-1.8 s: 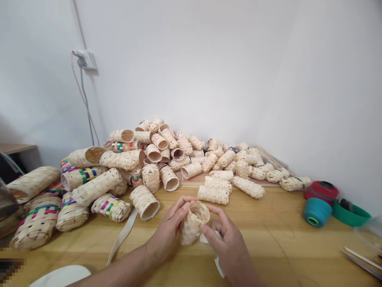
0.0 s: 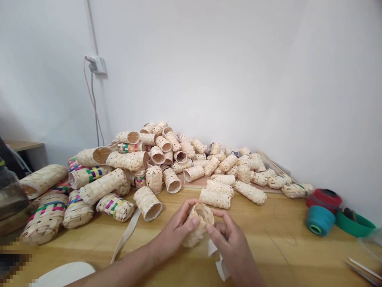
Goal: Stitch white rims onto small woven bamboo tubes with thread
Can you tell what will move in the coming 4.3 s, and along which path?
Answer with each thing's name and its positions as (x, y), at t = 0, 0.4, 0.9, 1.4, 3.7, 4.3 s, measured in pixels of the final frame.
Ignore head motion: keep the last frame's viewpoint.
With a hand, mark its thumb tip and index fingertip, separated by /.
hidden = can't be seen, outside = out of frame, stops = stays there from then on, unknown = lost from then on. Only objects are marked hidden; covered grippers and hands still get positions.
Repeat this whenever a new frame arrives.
small woven bamboo tube: (198, 224) (199, 224) (198, 225) (197, 223) (205, 236) (204, 233)
white-handled scissors: (370, 273) (370, 273) (370, 273) (370, 273) (235, 268) (217, 255)
left hand: (200, 217)/(203, 206) (201, 217)/(202, 206) (202, 219)/(203, 204) (201, 216)/(203, 204) (196, 208)/(203, 205) (197, 209)/(203, 205)
right hand: (206, 222)/(205, 216) (207, 222)/(206, 215) (207, 222)/(205, 214) (206, 223)/(204, 213) (246, 276)/(236, 242) (229, 255)/(221, 228)

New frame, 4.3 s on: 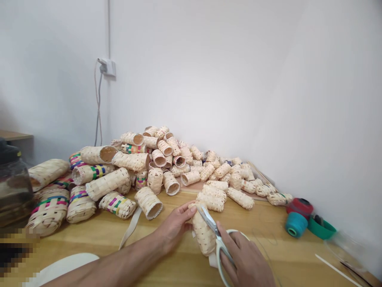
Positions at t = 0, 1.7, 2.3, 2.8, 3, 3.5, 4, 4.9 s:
small woven bamboo tube: (203, 229) (188, 219) (184, 216) (196, 222) (197, 222) (196, 222) (192, 219) (204, 227)
short white rim strip: (214, 260) (214, 260) (212, 245) (216, 233) (218, 236) (217, 237) (207, 209) (218, 225)
white-handled scissors: (218, 239) (325, 262) (329, 247) stops
left hand: (198, 207)/(202, 205) (187, 195)/(191, 199) (184, 196)/(189, 203) (200, 212)/(198, 195) (200, 214)/(198, 195) (203, 215)/(199, 199) (198, 205)/(194, 194) (208, 232)/(206, 215)
right hand: (224, 247)/(217, 225) (304, 256)/(296, 244) (205, 222)/(207, 231) (206, 215)/(205, 225) (208, 213)/(209, 225) (206, 214)/(207, 227) (209, 212)/(204, 216) (215, 211)/(208, 210)

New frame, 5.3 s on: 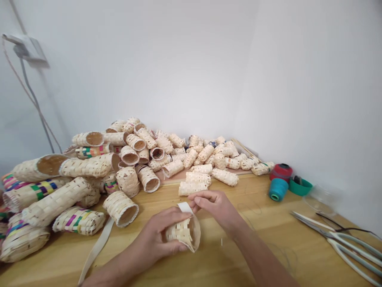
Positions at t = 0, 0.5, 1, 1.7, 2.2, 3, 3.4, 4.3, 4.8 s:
small woven bamboo tube: (180, 231) (180, 229) (181, 234) (181, 233) (172, 219) (166, 209) (167, 210) (168, 204) (168, 206)
short white rim strip: (196, 227) (197, 227) (196, 227) (187, 205) (178, 218) (172, 206) (173, 208) (168, 201) (172, 203)
left hand: (187, 248)/(193, 219) (186, 244)/(191, 216) (187, 249)/(192, 220) (188, 245)/(187, 222) (178, 224)/(181, 207) (171, 211)/(170, 197) (174, 210)/(172, 197) (168, 201)/(166, 193) (173, 206)/(170, 196)
right hand: (193, 199)/(187, 201) (191, 198)/(187, 201) (189, 211)/(184, 197) (189, 207)/(184, 189) (185, 215)/(174, 223) (177, 215)/(176, 207) (179, 217)/(176, 199) (188, 209)/(181, 197) (182, 212)/(181, 222)

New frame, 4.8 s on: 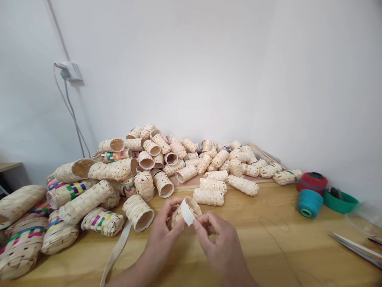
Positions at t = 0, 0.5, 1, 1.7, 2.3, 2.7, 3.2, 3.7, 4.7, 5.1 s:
small woven bamboo tube: (184, 214) (183, 214) (185, 217) (188, 220) (188, 227) (187, 227) (189, 237) (194, 230) stops
short white rim strip: (187, 212) (187, 211) (190, 213) (191, 212) (192, 213) (190, 210) (192, 221) (190, 213) (192, 219) (191, 219)
left hand: (188, 215)/(185, 204) (187, 214)/(183, 202) (190, 217)/(187, 204) (193, 220)/(190, 204) (192, 220)/(189, 205) (191, 218)/(189, 203) (193, 223)/(197, 222) (187, 212)/(182, 218) (193, 223)/(189, 226) (192, 218)/(192, 230)
right hand: (198, 222)/(197, 233) (195, 221)/(190, 227) (199, 222)/(201, 234) (201, 222)/(205, 234) (202, 223)/(206, 234) (201, 215)/(198, 217) (199, 223)/(200, 233) (203, 214)/(201, 219) (199, 220)/(200, 231) (198, 221)/(198, 231)

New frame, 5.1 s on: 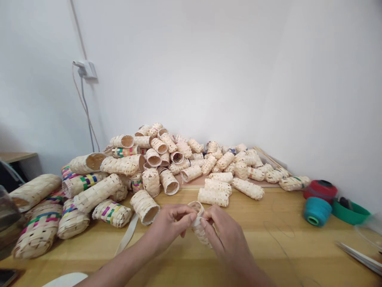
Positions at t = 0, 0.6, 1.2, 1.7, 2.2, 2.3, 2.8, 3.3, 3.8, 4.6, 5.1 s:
small woven bamboo tube: (201, 225) (199, 223) (197, 224) (200, 227) (201, 228) (202, 229) (200, 234) (198, 237) stops
short white rim strip: (198, 217) (196, 218) (194, 220) (196, 221) (198, 221) (199, 221) (201, 223) (196, 225) (196, 229) (199, 227) (201, 226)
left hand: (200, 216)/(199, 227) (200, 213)/(194, 227) (198, 212)/(192, 228) (200, 217)/(196, 234) (199, 221)/(195, 237) (201, 225)/(198, 233) (198, 219)/(194, 233) (198, 225)/(197, 235) (191, 206)/(198, 201) (202, 221)/(201, 227) (204, 223)/(200, 233)
right hand: (205, 219)/(205, 229) (205, 221)/(204, 231) (205, 222)/(201, 227) (206, 219)/(206, 227) (207, 218)/(206, 228) (206, 217)/(205, 226) (215, 209)/(210, 213) (204, 222)/(201, 227) (206, 224)/(203, 232) (206, 223)/(200, 226) (207, 220)/(203, 223)

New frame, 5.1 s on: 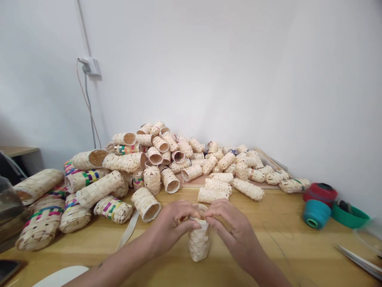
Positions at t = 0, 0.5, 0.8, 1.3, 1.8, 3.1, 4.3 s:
short white rim strip: (202, 224) (202, 225) (203, 226) (204, 225) (200, 222) (198, 212) (197, 211)
needle with thin thread: (279, 246) (279, 246) (279, 246) (279, 246) (279, 246) outside (275, 269)
left hand: (204, 221)/(201, 231) (204, 225)/(202, 232) (206, 226)/(203, 233) (203, 220)/(199, 230) (202, 220)/(200, 230) (196, 214)/(192, 215) (196, 213)/(193, 219)
right hand: (208, 218)/(203, 220) (208, 218)/(206, 225) (207, 219)/(207, 227) (209, 217)/(203, 220) (206, 220)/(203, 223) outside (265, 260)/(269, 264)

